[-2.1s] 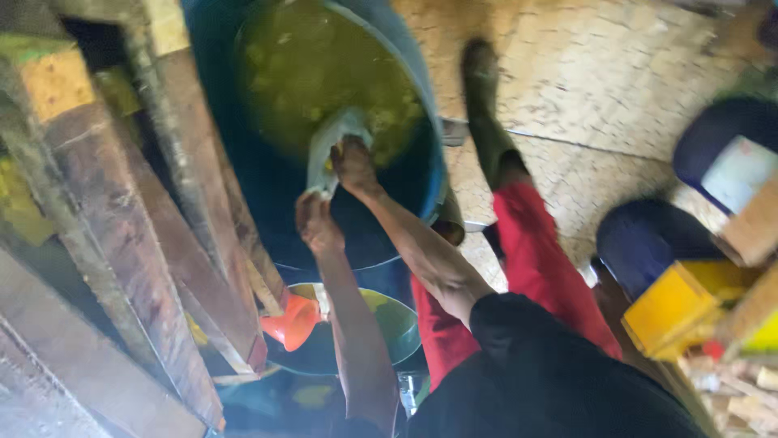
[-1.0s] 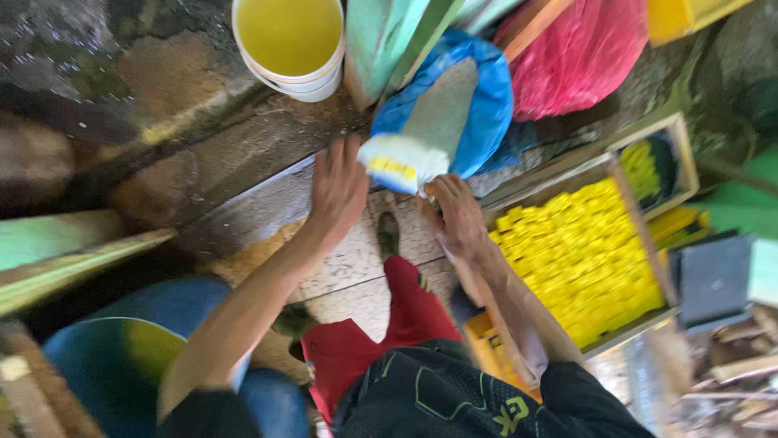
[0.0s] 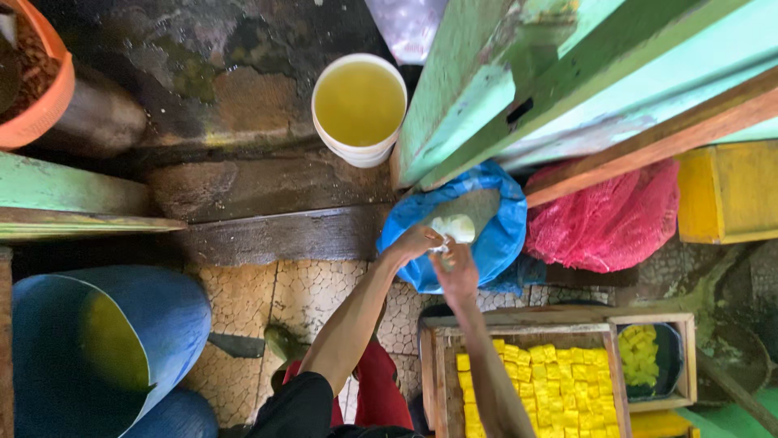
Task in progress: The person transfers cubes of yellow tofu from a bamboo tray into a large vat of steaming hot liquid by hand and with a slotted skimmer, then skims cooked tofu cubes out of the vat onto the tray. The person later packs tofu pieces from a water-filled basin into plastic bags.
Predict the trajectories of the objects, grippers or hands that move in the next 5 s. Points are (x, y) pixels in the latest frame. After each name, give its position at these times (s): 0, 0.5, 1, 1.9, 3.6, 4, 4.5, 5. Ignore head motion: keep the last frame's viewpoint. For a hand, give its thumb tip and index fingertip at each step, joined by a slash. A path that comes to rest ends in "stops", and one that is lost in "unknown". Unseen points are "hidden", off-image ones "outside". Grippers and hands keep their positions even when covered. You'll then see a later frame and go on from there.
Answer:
thin white plastic bag: hidden hidden hidden outside outside (432, 110) (335, 200) (326, 232)
crumpled white plastic bag: hidden hidden hidden hidden hidden hidden (323, 118) (365, 211)
thin white plastic bag: hidden hidden hidden hidden hidden hidden (463, 225) (522, 216)
left hand: (448, 243)/(449, 242) (421, 204)/(424, 195) unknown
right hand: (438, 251)/(447, 234) (471, 243)/(479, 241) (421, 278)/(425, 270) outside (658, 119)/(662, 118) (469, 194)/(478, 163) (505, 234)/(498, 234) (544, 224)/(545, 225)

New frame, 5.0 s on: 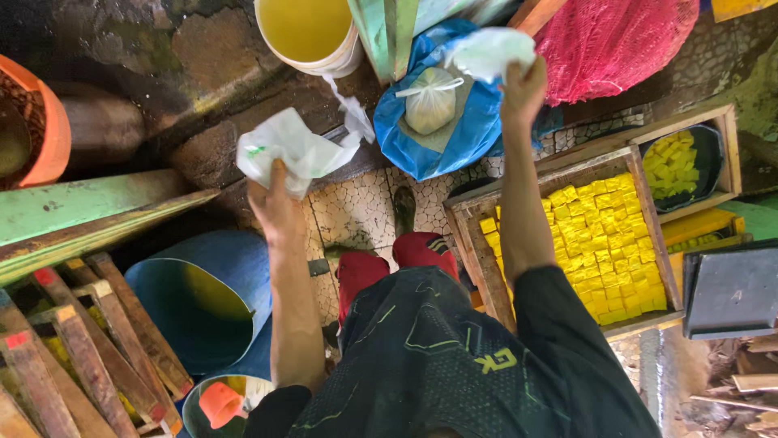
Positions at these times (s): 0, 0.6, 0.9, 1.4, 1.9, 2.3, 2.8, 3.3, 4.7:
thin white plastic bag: (289, 151) (363, 229) (359, 203) (363, 245) (207, 171) outside outside hidden (263, 336)
crumpled white plastic bag: (351, 116) (355, 132) (355, 132) (346, 153) hidden hidden hidden hidden hidden
left hand: (277, 163)/(265, 147) (363, 228)/(354, 217) (363, 221)/(359, 219) (351, 235)/(336, 233) (200, 169)/(178, 151) outside outside unknown
right hand: (514, 52)/(516, 52) (370, 211)/(373, 205) (345, 158)/(356, 149) (345, 156)/(345, 141) (276, 69)/(274, 41) outside outside outside (249, 307)/(253, 303)

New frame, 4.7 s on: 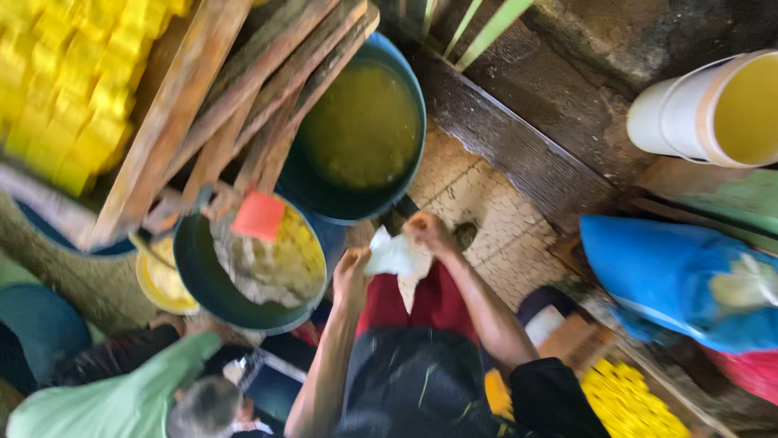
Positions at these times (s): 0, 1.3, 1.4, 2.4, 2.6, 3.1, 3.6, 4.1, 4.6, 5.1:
thin white plastic bag: (396, 258) (376, 249) (366, 215) (334, 197) (332, 205) (325, 183) (335, 170) (340, 178) (339, 177) (330, 179)
handful of yellow tofu cubes: hidden hidden hidden hidden hidden (357, 194) (342, 195) (337, 178) hidden hidden
handful of yellow tofu cubes: hidden hidden hidden hidden hidden hidden hidden hidden (356, 206) (363, 183)
left hand: (367, 253)/(368, 256) (367, 222)/(364, 216) (349, 216)/(341, 208) (323, 212)/(323, 203) (320, 213)/(310, 208) (314, 196)/(313, 195) (325, 187)/(324, 186) (320, 188)/(315, 185) (316, 191)/(310, 183) (317, 188)/(303, 167)
right hand: (405, 218)/(409, 219) (418, 162)/(425, 152) (380, 202)/(384, 195) (324, 197)/(327, 188) (327, 205)/(331, 194) (360, 173)/(352, 175) (341, 173)/(330, 177) (378, 166)/(380, 172) (345, 192)/(357, 189) (368, 169)/(359, 165)

